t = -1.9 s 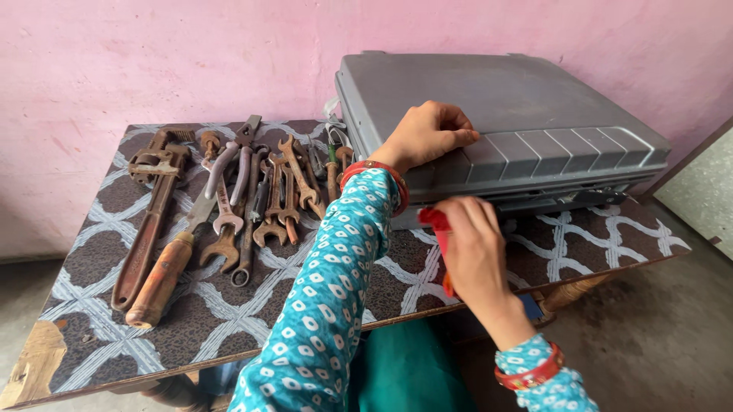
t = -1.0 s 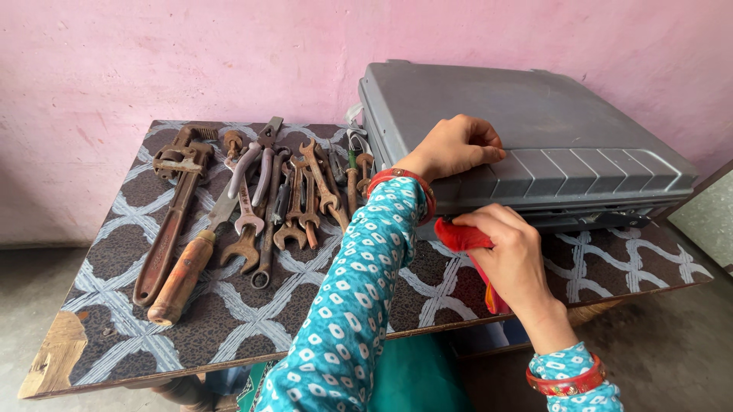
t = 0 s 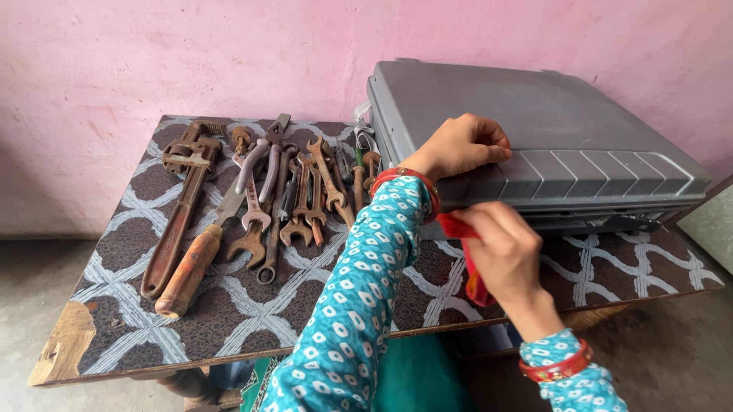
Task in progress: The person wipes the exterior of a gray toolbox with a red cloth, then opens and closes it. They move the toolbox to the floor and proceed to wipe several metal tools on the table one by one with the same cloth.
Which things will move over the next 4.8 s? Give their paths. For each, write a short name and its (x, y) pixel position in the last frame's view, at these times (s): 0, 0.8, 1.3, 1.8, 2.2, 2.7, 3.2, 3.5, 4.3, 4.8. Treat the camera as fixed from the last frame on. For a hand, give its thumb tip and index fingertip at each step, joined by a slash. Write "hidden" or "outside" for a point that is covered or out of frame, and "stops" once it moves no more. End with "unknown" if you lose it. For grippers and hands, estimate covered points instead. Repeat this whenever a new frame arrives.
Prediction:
red cloth: (460, 231) (444, 284) (510, 240) (518, 226) (560, 218) (587, 229) (642, 234) (605, 233) (603, 246) (602, 250)
left hand: (503, 156)/(504, 151) (499, 156)/(501, 151) (497, 152)/(501, 153) (520, 149)/(518, 148) (525, 156)/(529, 155) (544, 165)/(547, 158) (551, 168)/(553, 158) (575, 175)/(575, 166) (576, 173)/(570, 166) (569, 172)/(570, 166)
right hand: (472, 229)/(461, 210) (436, 225)/(426, 216) (528, 230)/(507, 213) (534, 228)/(523, 206) (582, 223)/(569, 204) (603, 224)/(589, 206) (659, 236)/(645, 215) (619, 232)/(606, 208) (627, 230)/(617, 208) (630, 228)/(618, 201)

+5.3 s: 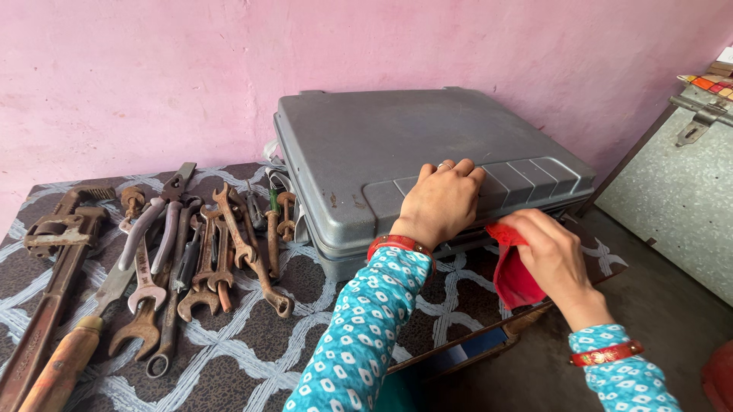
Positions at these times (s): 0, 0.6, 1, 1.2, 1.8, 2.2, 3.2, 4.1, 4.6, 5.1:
red cloth: (514, 272) (560, 274) (523, 280) (547, 276) (569, 267) (579, 261) (539, 253) (520, 248) (511, 254) (491, 257)
left hand: (470, 193)/(474, 183) (474, 198)/(476, 182) (496, 199)/(503, 176) (492, 199)/(501, 180) (495, 202)/(501, 177) (494, 217)/(500, 178) (492, 216)/(503, 180) (508, 213)/(505, 180) (513, 210)/(502, 183) (517, 215)/(500, 188)
right hand: (525, 239)/(507, 218) (569, 228)/(554, 210) (532, 235)/(518, 220) (566, 226)/(550, 214) (589, 220)/(573, 207) (610, 210)/(602, 203) (557, 259)/(549, 240) (529, 255)/(527, 232) (516, 253)/(511, 234) (502, 265)/(493, 243)

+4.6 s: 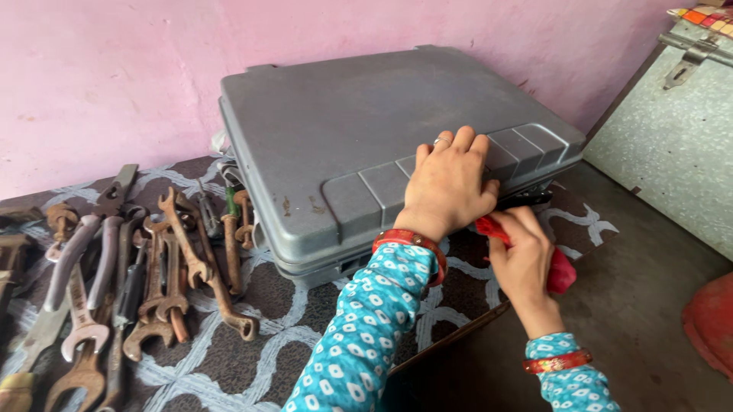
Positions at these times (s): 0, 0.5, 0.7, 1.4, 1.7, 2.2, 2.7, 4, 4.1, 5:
red cloth: (493, 231) (468, 239) (486, 238) (472, 232) (500, 276) (432, 254) (442, 266) (415, 229) (407, 218) (205, 165)
left hand: (491, 186)/(477, 155) (497, 191)/(476, 161) (482, 163)/(472, 161) (455, 153)/(464, 144) (460, 151)/(467, 144) (434, 174)/(442, 159) (428, 170)/(422, 161) (419, 153)/(413, 146) (407, 155)/(401, 142) (124, 171)/(83, 108)
right hand: (497, 230)/(491, 210) (483, 244)/(473, 222) (493, 234)/(486, 213) (468, 231)/(477, 220) (421, 258)/(426, 252) (425, 257)/(428, 241) (430, 282)/(445, 250) (436, 243)/(396, 168) (417, 204)/(391, 157) (172, 139)/(177, 97)

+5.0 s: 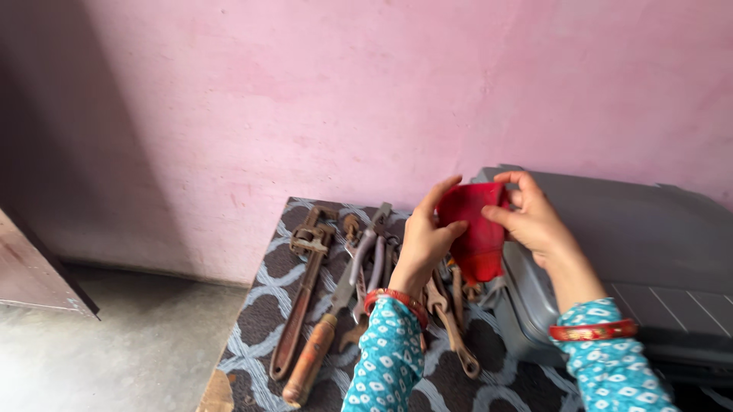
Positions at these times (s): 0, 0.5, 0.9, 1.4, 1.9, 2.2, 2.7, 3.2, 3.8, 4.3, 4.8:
red cloth: (474, 227) (414, 220) (403, 212) (393, 222) stops
gray plastic toolbox: (624, 275) (624, 275) (624, 275) (624, 275) (624, 275) (624, 275) (624, 275) (624, 275) (624, 275) (616, 283) (620, 293)
left hand: (465, 224)/(460, 179) (398, 216)/(401, 196) (400, 222)/(389, 197) (406, 179)/(395, 164) (424, 152)/(437, 162) (491, 151)/(488, 155) (578, 207)/(537, 178) (559, 232)/(533, 192) (546, 222)/(491, 191) (540, 222)/(489, 193) (519, 224)/(471, 215)
right hand: (485, 209)/(494, 181) (426, 218)/(425, 201) (410, 214)/(404, 192) (416, 183)/(407, 178) (448, 169)/(435, 173) (532, 186)/(525, 178) (652, 237)/(653, 227) (720, 260)/outside outside outside outside

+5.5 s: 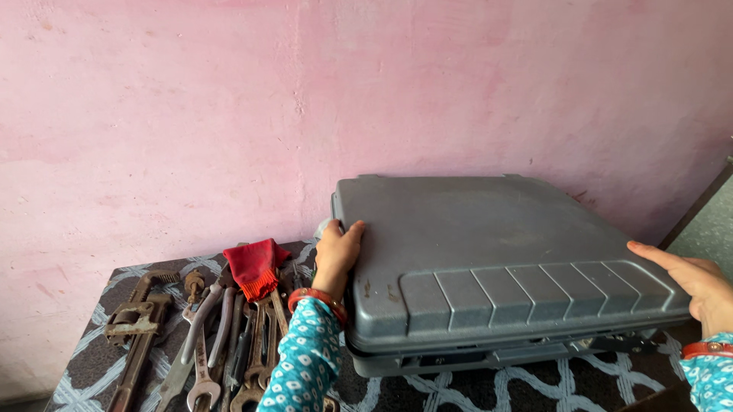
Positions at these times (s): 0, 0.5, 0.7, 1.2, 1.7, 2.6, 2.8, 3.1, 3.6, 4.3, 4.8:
gray plastic toolbox: (495, 265) (490, 269) (492, 270) (492, 269) (489, 265) (513, 294) (513, 297) (514, 300) (514, 304) (521, 281) (511, 248)
left hand: (360, 222)/(339, 222) (342, 229)/(331, 225) (326, 227)/(327, 223) (321, 224)/(315, 219) (348, 240)/(336, 226) (336, 207)/(341, 210) (331, 209)/(337, 209) (338, 208)/(349, 212) (362, 215)/(384, 206) (394, 253)/(373, 238) (414, 285)/(377, 264)
right hand: (632, 251)/(653, 266) (626, 252)/(633, 279) (635, 242)/(633, 270) (653, 156)/(601, 179) (621, 252)/(654, 270) outside outside outside/(712, 243) (650, 248)/(641, 241) (644, 196)/(679, 179) (631, 131)/(646, 119)

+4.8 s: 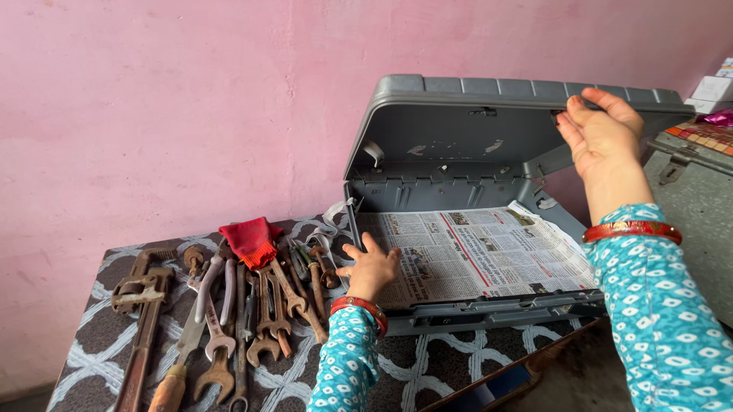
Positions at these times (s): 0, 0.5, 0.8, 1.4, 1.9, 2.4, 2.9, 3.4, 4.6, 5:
gray plastic toolbox: (481, 206) (481, 204) (485, 201) (484, 206) (488, 203) (485, 195) (477, 187) (477, 186) (478, 208) (481, 228)
left hand: (397, 249)/(362, 234) (432, 231)/(415, 205) (501, 264)/(515, 246) (522, 180)/(533, 139) (522, 135)/(548, 81) (513, 128)/(551, 76) (512, 119)/(550, 75) (508, 130)/(554, 78) (542, 161)/(548, 104) (552, 189)/(551, 143)
right hand: (572, 103)/(583, 93) (572, 94)/(583, 84) (581, 94)/(593, 84) (582, 96)/(592, 86) (578, 97)/(596, 79) (608, 211)/(623, 209) (597, 243)/(627, 249) (599, 239)/(635, 216) (611, 161)/(583, 155) (657, 157)/(588, 160)

